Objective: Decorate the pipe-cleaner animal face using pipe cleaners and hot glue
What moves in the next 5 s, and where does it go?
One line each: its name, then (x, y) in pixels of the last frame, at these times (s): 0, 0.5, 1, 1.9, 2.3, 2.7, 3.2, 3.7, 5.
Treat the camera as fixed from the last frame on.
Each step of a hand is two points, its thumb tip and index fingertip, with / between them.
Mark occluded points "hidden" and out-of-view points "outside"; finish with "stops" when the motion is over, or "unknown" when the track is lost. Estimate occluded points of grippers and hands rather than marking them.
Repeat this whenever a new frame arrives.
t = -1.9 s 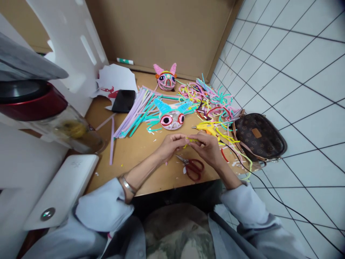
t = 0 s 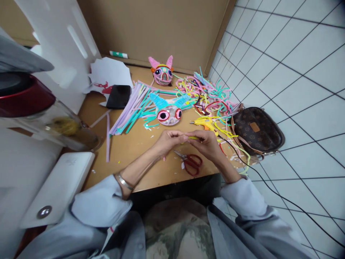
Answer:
yellow pipe cleaner coil: (189, 137) (187, 134) (185, 134) (186, 134) (186, 133) (185, 131) (179, 127) (178, 126) (189, 140)
long yellow pipe cleaner piece: hidden hidden hidden hidden hidden hidden (196, 117) (200, 118) (205, 137)
red-handled scissors: (189, 161) (189, 161) (189, 161) (189, 161) (189, 161) (189, 161) (185, 158) (198, 149) (197, 152)
left hand: (192, 138)/(187, 141) (188, 134)/(184, 135) (187, 132)/(182, 135) (186, 133)/(180, 137) (187, 132)/(181, 138) (186, 131)/(181, 134) (181, 127)/(178, 128) (181, 127)/(177, 129) (191, 139)/(188, 143)
right hand: (187, 140)/(182, 136) (187, 138)/(186, 133) (186, 135)/(184, 137) (183, 135)/(181, 132) (182, 136)/(181, 132) (183, 135)/(182, 127) (191, 164)/(185, 159) (194, 155)/(194, 141) (189, 150)/(187, 147)

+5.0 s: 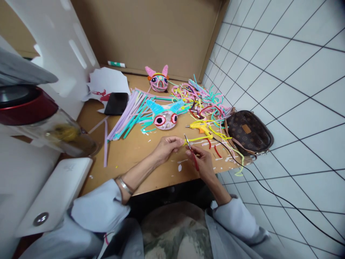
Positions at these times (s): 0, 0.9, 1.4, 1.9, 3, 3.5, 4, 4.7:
yellow pipe cleaner coil: (184, 142) (181, 137) (181, 138) (182, 138) (176, 132) (176, 132) (177, 133) (178, 134)
long yellow pipe cleaner piece: (199, 139) (197, 146) stops
left hand: (187, 142)/(184, 145) (182, 136)/(178, 141) (183, 137)/(178, 141) (184, 136)/(179, 140) (178, 132)/(173, 136) (178, 131)/(172, 138) (179, 131)/(174, 138) (180, 133)/(175, 140)
right hand: (185, 152)/(183, 150) (181, 140)/(179, 134) (183, 138)/(180, 137) (182, 139)/(181, 136) (201, 128)/(205, 129) (201, 133)/(208, 130) stops

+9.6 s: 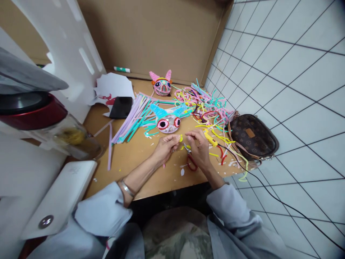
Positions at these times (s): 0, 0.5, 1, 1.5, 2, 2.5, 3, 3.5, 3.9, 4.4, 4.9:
yellow pipe cleaner coil: (181, 138) (181, 139) (182, 140) (181, 140) (181, 138) (180, 137) (175, 129) (171, 122) stops
left hand: (183, 138)/(178, 143) (184, 138)/(179, 143) (183, 138)/(180, 143) (183, 137)/(180, 142) (180, 132)/(177, 144) (181, 139)/(178, 141) (171, 131)/(171, 133) (156, 125)/(150, 125) stops
right hand: (189, 136)/(185, 136) (186, 138)/(181, 139) (182, 142)/(180, 140) (180, 141)/(180, 140) (182, 139)/(183, 139) (181, 139)/(181, 139) (175, 131)/(176, 130) (171, 123)/(173, 123) stops

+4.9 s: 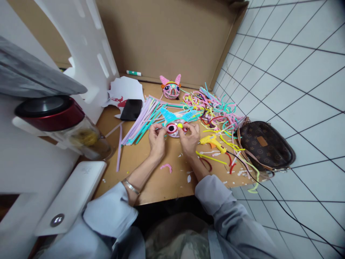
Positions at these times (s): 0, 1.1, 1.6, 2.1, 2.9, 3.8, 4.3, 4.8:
left hand: (165, 129)/(160, 129) (164, 129)/(160, 130) (163, 129)/(160, 129) (167, 128)/(160, 123) (169, 128)/(162, 122) (169, 129)/(163, 124) (170, 129)/(166, 127) (171, 128)/(170, 128)

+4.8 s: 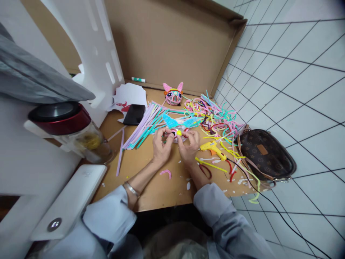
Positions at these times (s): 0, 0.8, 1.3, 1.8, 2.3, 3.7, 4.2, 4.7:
left hand: (172, 134)/(171, 134) (176, 134)/(175, 141) (177, 135)/(175, 140) (177, 136)/(175, 141) (178, 135)/(175, 141) (179, 135)/(175, 142) (176, 133)/(172, 143) (178, 135)/(176, 142)
right hand: (179, 134)/(180, 134) (177, 140)/(177, 136) stops

